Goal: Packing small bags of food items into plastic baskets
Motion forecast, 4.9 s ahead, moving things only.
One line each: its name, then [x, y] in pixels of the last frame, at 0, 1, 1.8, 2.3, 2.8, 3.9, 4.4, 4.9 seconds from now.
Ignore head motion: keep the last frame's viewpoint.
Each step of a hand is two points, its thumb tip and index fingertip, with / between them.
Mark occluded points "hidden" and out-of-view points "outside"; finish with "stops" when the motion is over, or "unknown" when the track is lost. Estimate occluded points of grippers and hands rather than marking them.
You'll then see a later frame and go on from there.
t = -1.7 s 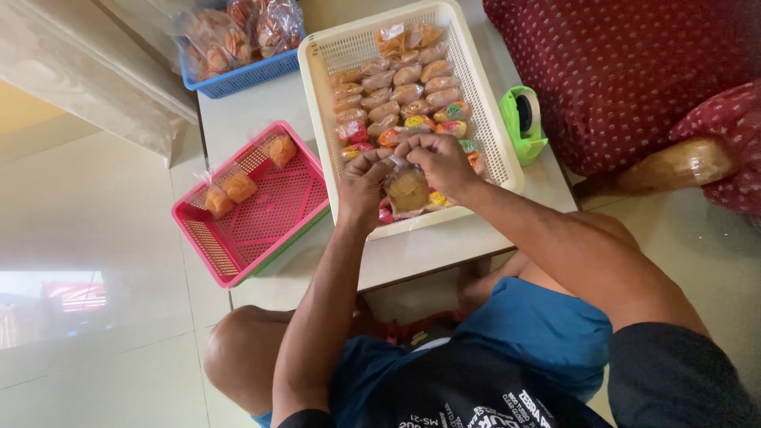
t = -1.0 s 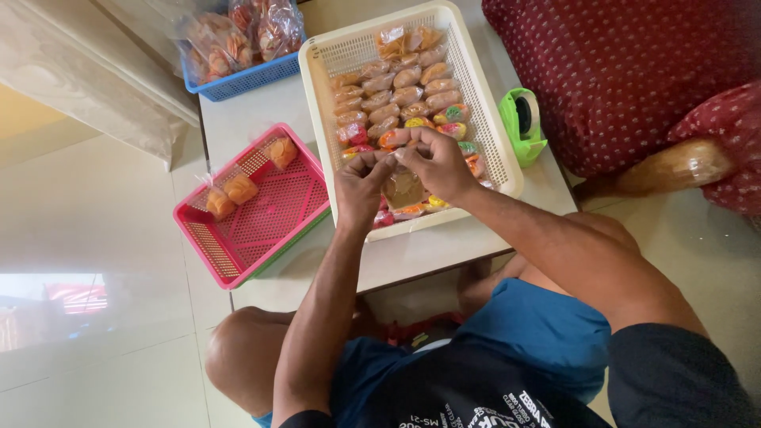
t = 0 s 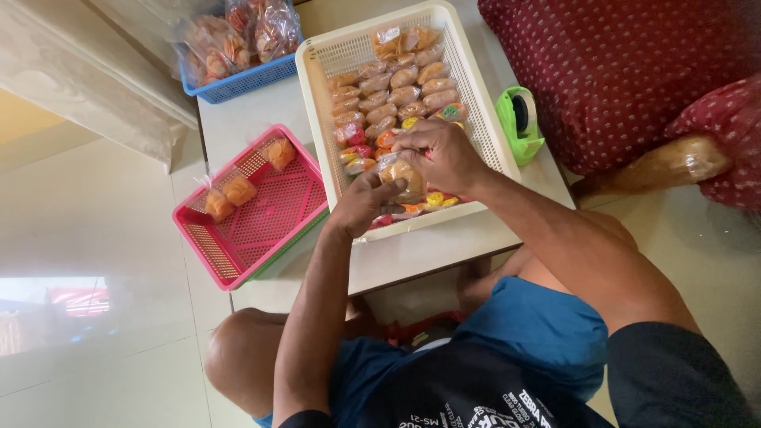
golden pastry in clear bag: [403, 181] [383, 160] [434, 120] [491, 141] [492, 146] [490, 148] [483, 142] [457, 128]
left hand: [412, 183]/[412, 169] [389, 151]/[392, 145] [431, 127]/[427, 121] [493, 141]/[486, 136] [491, 148]/[485, 142] [491, 149]/[484, 141] [479, 143]/[475, 135] [458, 143]/[449, 128]
right hand: [397, 152]/[391, 148] [400, 159]/[395, 153] [457, 106]/[455, 104] [534, 130]/[532, 134] [533, 132]/[534, 134] [528, 150]/[530, 155] [541, 147]/[536, 152] [466, 137]/[462, 144]

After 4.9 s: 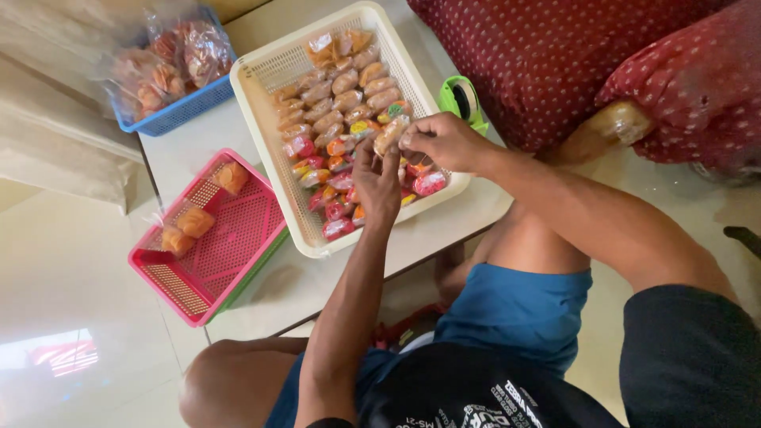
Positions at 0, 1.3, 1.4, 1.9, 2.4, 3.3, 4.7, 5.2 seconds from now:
golden pastry in clear bag: [391, 134] [348, 135] [338, 125] [294, 61] [288, 52] [288, 66] stops
golden pastry in clear bag: [232, 177] [232, 177] [232, 177] [232, 177] [232, 177] [232, 177] [281, 188] [319, 175]
left hand: [396, 148]/[385, 134] [344, 150]/[340, 137] [345, 143]/[337, 143] [282, 74]/[291, 83] [281, 74]/[289, 70] [203, 172]/[185, 155] [244, 177]/[235, 168] [298, 158]/[292, 135]
right hand: [403, 141]/[402, 148] [353, 137]/[360, 131] [346, 123]/[350, 119] [300, 68]/[300, 45] [293, 62]/[298, 34] [228, 150]/[210, 133] [271, 207]/[239, 161] [300, 159]/[305, 170]

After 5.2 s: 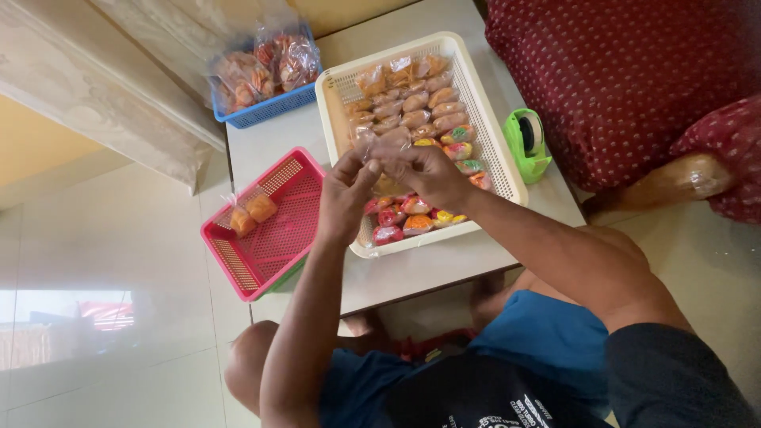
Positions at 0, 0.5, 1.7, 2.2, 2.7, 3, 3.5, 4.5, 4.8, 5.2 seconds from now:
golden pastry in clear bag: [389, 181] [395, 184] [395, 211] [394, 215] [396, 215] [397, 205] [402, 207] [403, 194] [402, 206] [401, 211]
left hand: [381, 161]/[378, 140] [372, 165]/[376, 172] [370, 164]/[373, 172] [371, 170]/[375, 174] [384, 168]/[385, 168] [381, 178]/[380, 175] [383, 187]/[386, 180] [378, 175]/[377, 169] [387, 179]/[388, 177] [387, 181]/[387, 181]
right hand: [383, 162]/[384, 172] [387, 148]/[393, 172] [383, 177]/[376, 171] [386, 181]/[385, 187] [388, 178]/[389, 181] [395, 168]/[398, 169] [396, 172]/[394, 167] [393, 159]/[388, 159] [388, 171]/[382, 168] [396, 178]/[386, 179]

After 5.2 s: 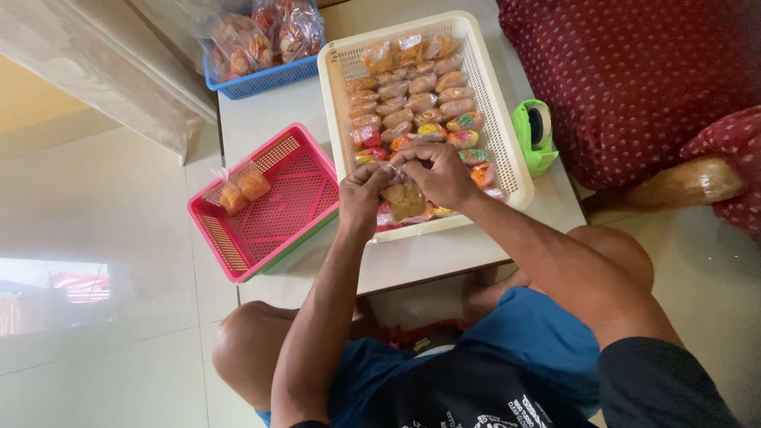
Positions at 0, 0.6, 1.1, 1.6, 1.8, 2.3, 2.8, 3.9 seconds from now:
golden pastry in clear bag: [404, 199] [402, 193] [400, 193] [407, 190] [403, 190] [396, 186] [394, 173] [401, 159]
left hand: [394, 167]/[394, 166] [402, 167]/[397, 164] [394, 166]/[389, 164] [406, 186]/[407, 170] [404, 179]/[405, 161] [392, 167]/[397, 153] [384, 165]/[380, 154] [405, 158]/[388, 139]
right hand: [405, 164]/[394, 164] [402, 169]/[393, 162] [394, 167]/[391, 163] [404, 164]/[397, 161] [404, 167]/[395, 170] [404, 180]/[397, 173] [410, 162]/[409, 164] [425, 151]/[423, 141]

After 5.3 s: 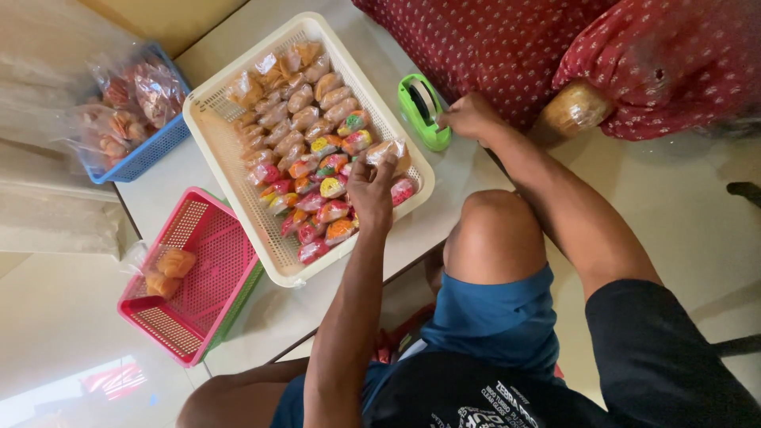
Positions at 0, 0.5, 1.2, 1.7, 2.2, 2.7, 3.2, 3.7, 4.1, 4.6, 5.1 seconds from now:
golden pastry in clear bag: [388, 156] [389, 155] [390, 154] [391, 155] [387, 155] [357, 157] [338, 170] [334, 179] [334, 190] [291, 174] [223, 124]
left hand: [393, 154]/[379, 145] [396, 154]/[380, 144] [396, 155]/[380, 143] [397, 155]/[382, 146] [394, 155]/[381, 148] [358, 168]/[344, 158] [336, 186]/[315, 169] [327, 200]/[307, 183] [320, 209]/[305, 182] [280, 197]/[261, 176] [218, 138]/[201, 118]
right hand: [436, 122]/[442, 124] [447, 138]/[449, 141] [439, 122]/[443, 140] [442, 136]/[444, 140] [446, 141]/[445, 143] [404, 146]/[402, 148] [341, 184]/[345, 186] [331, 190]/[344, 197] [319, 204]/[327, 168] [297, 186]/[282, 161] [211, 133]/[208, 112]

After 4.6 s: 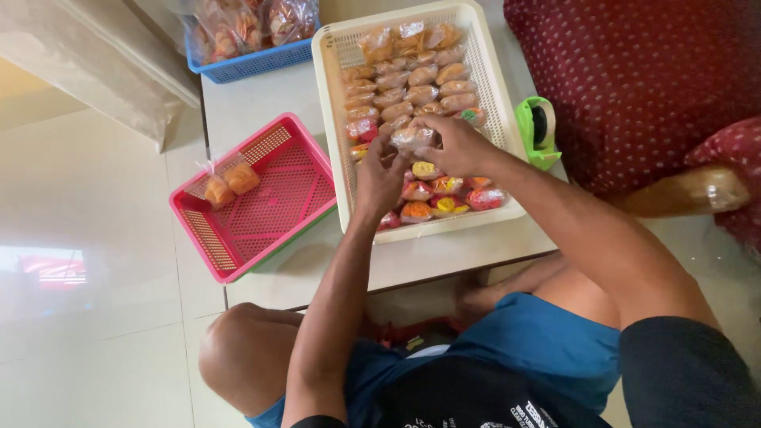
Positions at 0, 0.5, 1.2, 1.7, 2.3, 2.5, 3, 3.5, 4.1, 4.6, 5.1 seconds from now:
golden pastry in clear bag: [413, 139] [354, 67] [343, 45] [347, 53] stops
golden pastry in clear bag: [218, 191] [218, 191] [218, 191] [218, 191] [218, 191] [217, 192] [218, 215] [276, 199] [397, 158] [409, 169] [401, 183]
left hand: [408, 155]/[393, 128] [347, 77]/[341, 52] [336, 68]/[334, 43] [321, 135]/[318, 128] [199, 195]/[182, 183] [189, 195]/[187, 196] [193, 216]/[189, 215] [253, 194]/[227, 187] [418, 180]/[418, 153] [418, 150]/[433, 133] [387, 132]/[410, 157]
right hand: [420, 152]/[413, 123] [349, 69]/[353, 49] [362, 34]/[357, 31] [334, 94]/[330, 79] [241, 190]/[215, 170] [216, 198]/[188, 169] [221, 214]/[205, 204] [272, 187]/[278, 180] [402, 120]/[412, 123] [406, 178]/[397, 137] [406, 135]/[401, 141]

